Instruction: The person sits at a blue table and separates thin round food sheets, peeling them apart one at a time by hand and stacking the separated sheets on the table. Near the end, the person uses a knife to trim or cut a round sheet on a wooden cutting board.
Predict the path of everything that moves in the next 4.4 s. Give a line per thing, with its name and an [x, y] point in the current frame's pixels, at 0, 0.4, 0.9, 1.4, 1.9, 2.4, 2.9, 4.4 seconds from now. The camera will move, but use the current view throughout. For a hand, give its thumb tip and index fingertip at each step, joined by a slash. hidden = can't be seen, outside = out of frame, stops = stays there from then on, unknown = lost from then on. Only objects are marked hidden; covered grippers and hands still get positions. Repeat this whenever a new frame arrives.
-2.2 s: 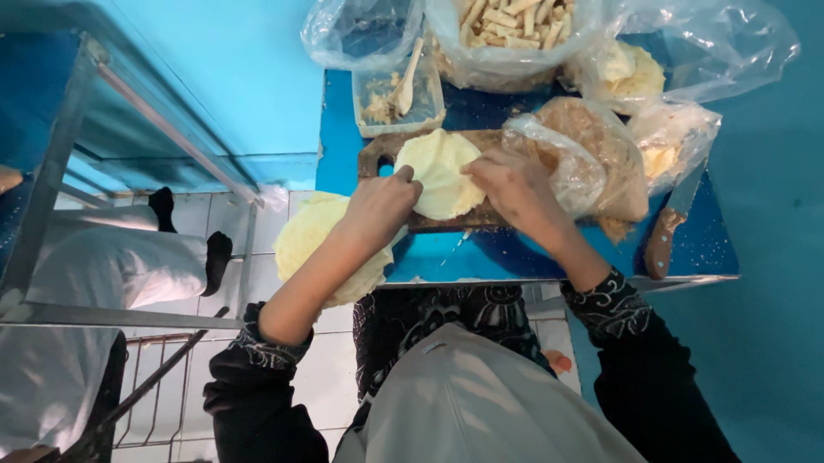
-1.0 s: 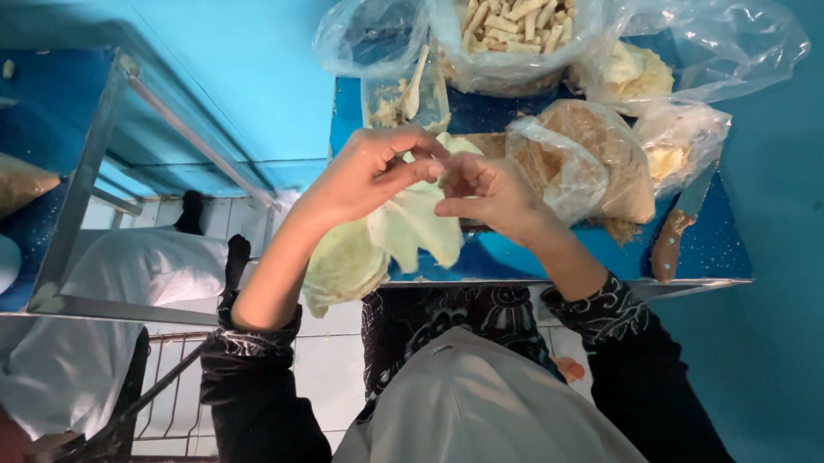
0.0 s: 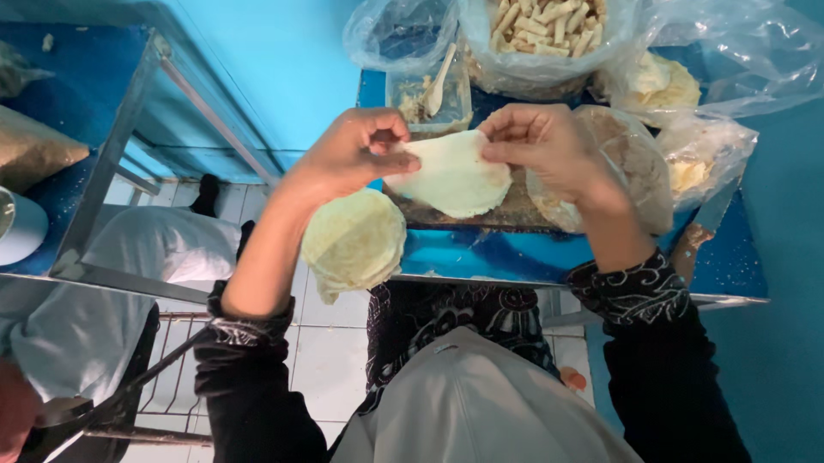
thin round pale yellow sheet: [451, 174] [463, 177] stops
thin round pale yellow sheet: hidden hidden hidden hidden [358, 235] [373, 190] [416, 226] [616, 255]
left hand: [414, 167]/[401, 156] [436, 149]/[434, 127] [433, 148]/[435, 141] [435, 209]/[445, 187] [307, 223]/[299, 208] [379, 257]/[310, 226] [417, 254]/[431, 241] [342, 212]/[338, 224]
right hand: [486, 151]/[482, 140] [488, 151]/[493, 139] [488, 155]/[483, 138] [485, 149]/[476, 137] [389, 275]/[379, 259] [420, 191]/[414, 189] [436, 273]/[439, 258] [691, 252]/[657, 208]

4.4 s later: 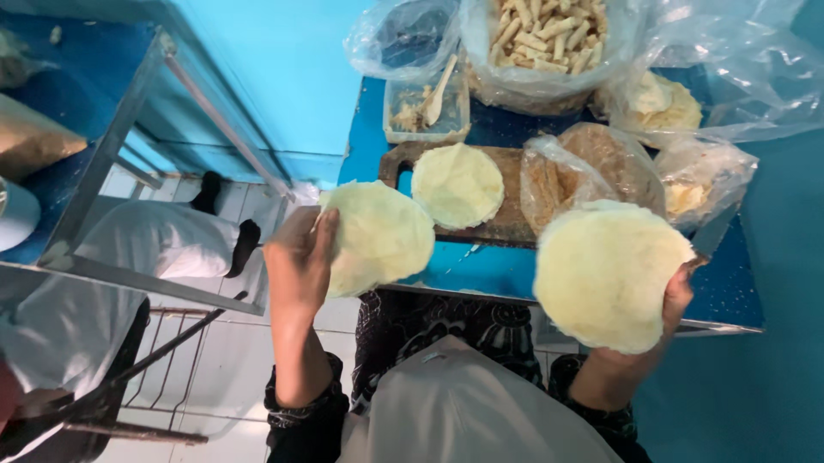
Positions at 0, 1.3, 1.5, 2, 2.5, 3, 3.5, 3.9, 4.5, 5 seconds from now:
thin layer of round yellow sheets: [373, 235] [348, 242] [348, 242] [348, 242] [348, 242] [348, 242] [348, 242] hidden hidden hidden
thin layer of round yellow sheets: hidden hidden hidden hidden hidden [440, 268] [441, 275] [353, 248] [342, 236] [342, 236]
thin round pale yellow sheet: [610, 275] [448, 264] [453, 264] [438, 281] [445, 265] [452, 273] [468, 289] [603, 278] [430, 278] [447, 277]
left hand: [335, 216]/[330, 229] [413, 281]/[447, 222] [443, 273]/[443, 222] [413, 286]/[436, 273] [420, 281]/[433, 262] [434, 278]/[439, 255] [430, 276]/[435, 266] [328, 231]/[320, 217] [365, 242]/[436, 219] [383, 254]/[464, 223]
right hand: [686, 277]/[654, 230] [450, 273]/[453, 262] [454, 276]/[457, 269] [460, 297]/[468, 278] [454, 316]/[466, 284] [477, 279]/[478, 273] [483, 272]/[484, 252] [644, 265]/[616, 236] [444, 318]/[443, 283] [457, 273]/[477, 242]

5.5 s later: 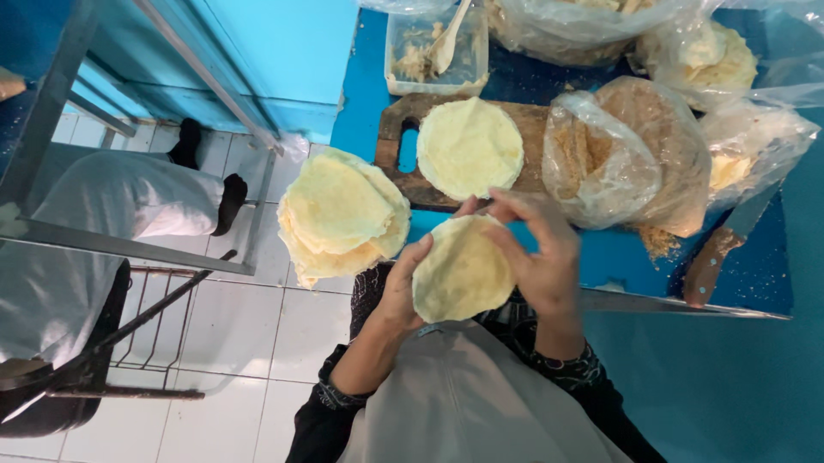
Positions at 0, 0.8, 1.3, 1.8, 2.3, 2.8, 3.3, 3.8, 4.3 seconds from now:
thin round pale yellow sheet: [463, 268] [455, 247] [467, 245] [467, 242] [469, 245] [477, 245] [472, 257] [470, 254] [464, 259]
left hand: [429, 234]/[471, 198] [407, 244]/[442, 232] [450, 273]/[448, 245] [450, 270]/[448, 264] [457, 276]/[455, 260] [461, 278]/[461, 265] [455, 275]/[458, 264] [461, 272]/[460, 263] [445, 265]/[446, 261]
right hand: [486, 230]/[501, 194] [489, 229]/[507, 201] [461, 258]/[482, 226] [463, 274]/[481, 243] [480, 271]/[497, 245] [481, 268]/[507, 245] [480, 271]/[511, 249] [480, 269]/[515, 249] [490, 254]/[500, 225]

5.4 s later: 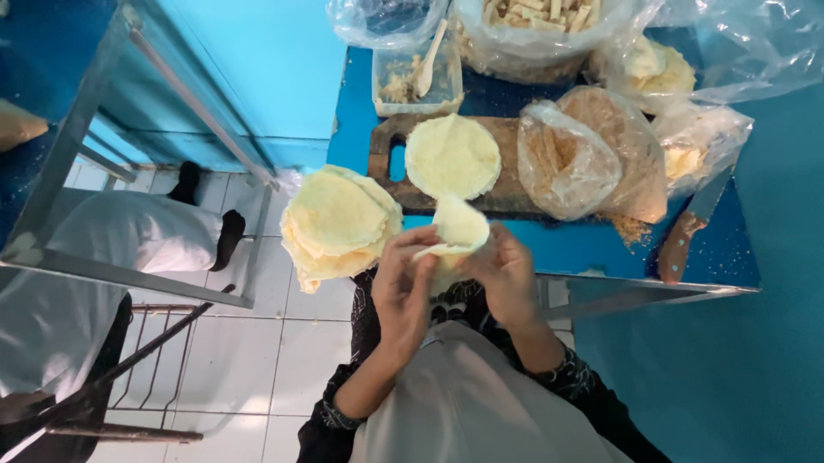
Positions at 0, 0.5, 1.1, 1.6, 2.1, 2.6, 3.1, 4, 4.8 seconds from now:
thin round pale yellow sheet: [469, 234] [477, 237] [506, 75] [456, 159] stops
thin round pale yellow sheet: [453, 240] [416, 234] [319, 271] [337, 269] [408, 264] [449, 250] [437, 242] [447, 258] [431, 267]
left hand: [429, 257]/[428, 252] [397, 243]/[370, 213] [307, 271]/[271, 254] [326, 270]/[295, 248] [381, 274]/[360, 231] [429, 261]/[411, 221] [435, 265]/[411, 230] [452, 274]/[429, 230] [397, 268]/[396, 258]
right hand: [467, 255]/[474, 223] [510, 213]/[491, 201] [502, 124]/[496, 111] [476, 192]/[461, 181] [495, 199]/[482, 169] [465, 263]/[472, 245] [469, 270]/[463, 257] [478, 261]/[477, 255] [520, 245]/[492, 230]

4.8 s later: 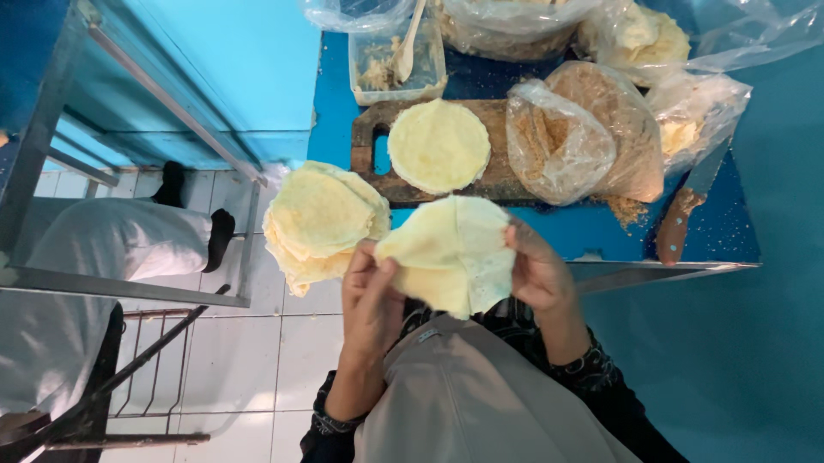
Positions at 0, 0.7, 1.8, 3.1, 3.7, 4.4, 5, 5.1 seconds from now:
thin round pale yellow sheet: [479, 251] [557, 91] [440, 144] [446, 151] [440, 147] stops
thin round pale yellow sheet: [425, 257] [298, 292] [335, 292] [343, 296] [354, 296] [394, 259] [455, 229] [456, 232]
left hand: [390, 261]/[388, 250] [253, 299]/[261, 263] [298, 288]/[307, 278] [309, 293]/[316, 281] [321, 290]/[326, 279] [364, 263]/[367, 245] [413, 234]/[421, 208] [431, 238]/[426, 217]
right hand: [515, 230]/[485, 215] [582, 78]/[591, 51] [450, 192]/[452, 178] [425, 124]/[428, 114] [490, 166]/[490, 157] [501, 167]/[488, 142] [477, 228]/[467, 218] [485, 230]/[471, 223]

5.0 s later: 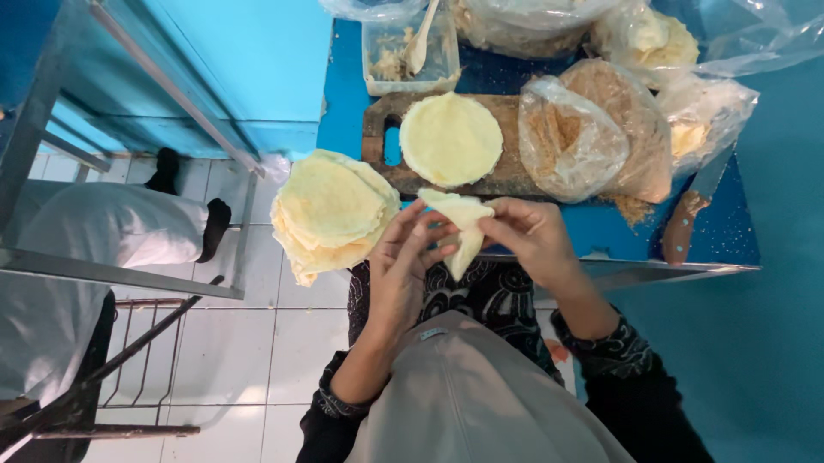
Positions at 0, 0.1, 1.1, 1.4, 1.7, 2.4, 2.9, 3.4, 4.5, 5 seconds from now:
thin round pale yellow sheet: hidden hidden hidden hidden hidden hidden [516, 240] [641, 67] [452, 148] [462, 109]
thin round pale yellow sheet: [460, 225] [460, 228] [466, 237] [462, 231] [470, 252] [461, 268] [427, 257] [268, 309] [304, 264] [434, 170]
left hand: [417, 228]/[426, 203] [436, 234]/[431, 212] [462, 248]/[458, 234] [443, 242]/[443, 235] [450, 267]/[444, 253] [451, 267]/[440, 232] [379, 266]/[374, 255] [225, 304]/[222, 290] [266, 254]/[269, 245] [431, 130]/[435, 123]
right hand: [481, 224]/[471, 215] [489, 227]/[475, 220] [481, 258]/[482, 249] [504, 252]/[490, 221] [476, 251]/[485, 225] [486, 253]/[473, 234] [572, 205]/[542, 199] [636, 77]/[638, 45] [506, 169]/[490, 152] [474, 166]/[456, 133]

